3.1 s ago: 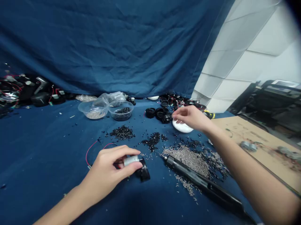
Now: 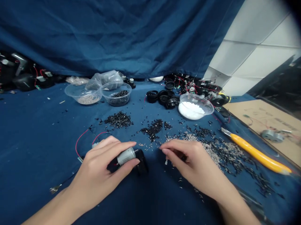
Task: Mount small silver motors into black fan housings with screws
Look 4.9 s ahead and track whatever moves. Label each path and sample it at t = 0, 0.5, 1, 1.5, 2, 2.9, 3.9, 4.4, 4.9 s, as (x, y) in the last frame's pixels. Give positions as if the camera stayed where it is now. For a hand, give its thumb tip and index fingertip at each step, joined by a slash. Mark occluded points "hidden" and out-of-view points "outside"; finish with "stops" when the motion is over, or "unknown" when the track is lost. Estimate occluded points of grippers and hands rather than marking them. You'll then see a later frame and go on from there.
small silver motor with red wires: (126, 156) (127, 159) (134, 171) (136, 175) (135, 175) (137, 175) (128, 160) (129, 166) (130, 167)
small white plastic gear: (166, 162) (162, 165) (156, 168) (150, 172) (150, 170) (139, 210) (140, 197) (145, 160) (145, 160)
left hand: (134, 158)/(137, 147) (135, 159)/(138, 147) (142, 175)/(145, 157) (146, 181)/(147, 164) (143, 180)/(146, 164) (145, 180)/(150, 166) (137, 165)/(139, 151) (138, 169)/(141, 154) (138, 169)/(141, 155)
right hand: (166, 151)/(161, 156) (172, 163)/(170, 169) (156, 171)/(152, 177) (153, 175)/(148, 175) (151, 172)/(149, 176) (151, 163)/(151, 182) (140, 201)/(138, 207) (147, 161)/(140, 162) (146, 164)/(143, 165)

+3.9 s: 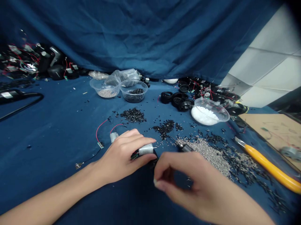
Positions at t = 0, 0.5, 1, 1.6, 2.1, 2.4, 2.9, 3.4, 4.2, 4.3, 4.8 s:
small silver motor with red wires: (146, 149) (148, 154) (148, 155) (148, 154) (148, 156) (148, 157) (152, 152) (158, 171) (169, 212) (168, 212) (166, 211)
small white plastic gear: (155, 182) (161, 151) (160, 153) (159, 153) (159, 155) (159, 157) (162, 150) hidden hidden hidden hidden
left hand: (154, 154)/(156, 143) (155, 158)/(159, 145) (155, 158)/(159, 147) (153, 159)/(157, 147) (153, 161)/(158, 149) (156, 161)/(160, 151) (158, 157)/(159, 142) (164, 207)/(164, 210) (160, 202)/(163, 214) (161, 203)/(167, 220) outside
right hand: (157, 184)/(156, 187) (164, 152)/(159, 151) (162, 155)/(159, 155) (162, 153)/(161, 161) (159, 152)/(166, 167) (160, 153)/(164, 167) (162, 150)/(165, 164) (176, 200)/(174, 210) (167, 206)/(167, 212) (167, 205)/(168, 214) (170, 205)/(180, 214)

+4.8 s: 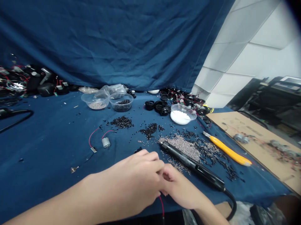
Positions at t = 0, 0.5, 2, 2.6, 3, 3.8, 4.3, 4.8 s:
small silver motor with red wires: (148, 184) (148, 186) (151, 188) (150, 182) (152, 176) (153, 183) (240, 177) (163, 115)
small white plastic gear: hidden hidden hidden hidden hidden hidden (234, 200) (155, 120)
left hand: (156, 186)/(154, 194) (146, 186)/(145, 178) (157, 188)/(156, 189) (154, 177)/(153, 180) (160, 181)/(156, 176) (160, 189)/(157, 183) (118, 111)/(124, 107) (143, 159)/(142, 157)
right hand: (151, 181)/(158, 185) (146, 182)/(144, 183) (146, 156)/(150, 173) (144, 151)/(147, 166) (149, 158)/(153, 169) (157, 191)/(151, 186) (271, 197)/(218, 180) (160, 115)/(157, 115)

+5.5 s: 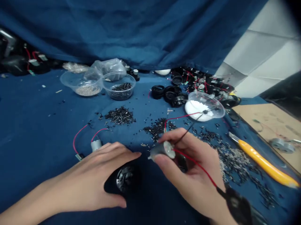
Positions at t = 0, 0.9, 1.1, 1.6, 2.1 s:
small silver motor with red wires: (163, 151) (131, 193) (131, 193) (125, 194) (128, 187)
black round fan housing: (128, 179) (110, 192) (106, 195) (109, 200) (113, 187)
left hand: (122, 198)/(140, 159) (121, 198)/(126, 194) (115, 179)/(113, 189) outside/(108, 209) (104, 201)/(119, 182)
right hand: (153, 156)/(158, 149) (131, 202)/(123, 194) (133, 200)/(124, 194) (129, 201)/(113, 205) (127, 195)/(129, 193)

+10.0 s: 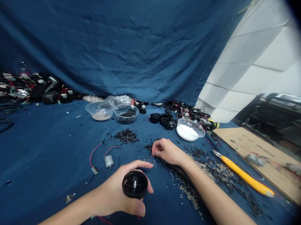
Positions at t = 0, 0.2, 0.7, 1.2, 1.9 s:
right hand: (156, 153)/(154, 155) (151, 146)/(154, 152) (156, 144)/(155, 146) (164, 148)/(166, 153) (163, 150)/(164, 155)

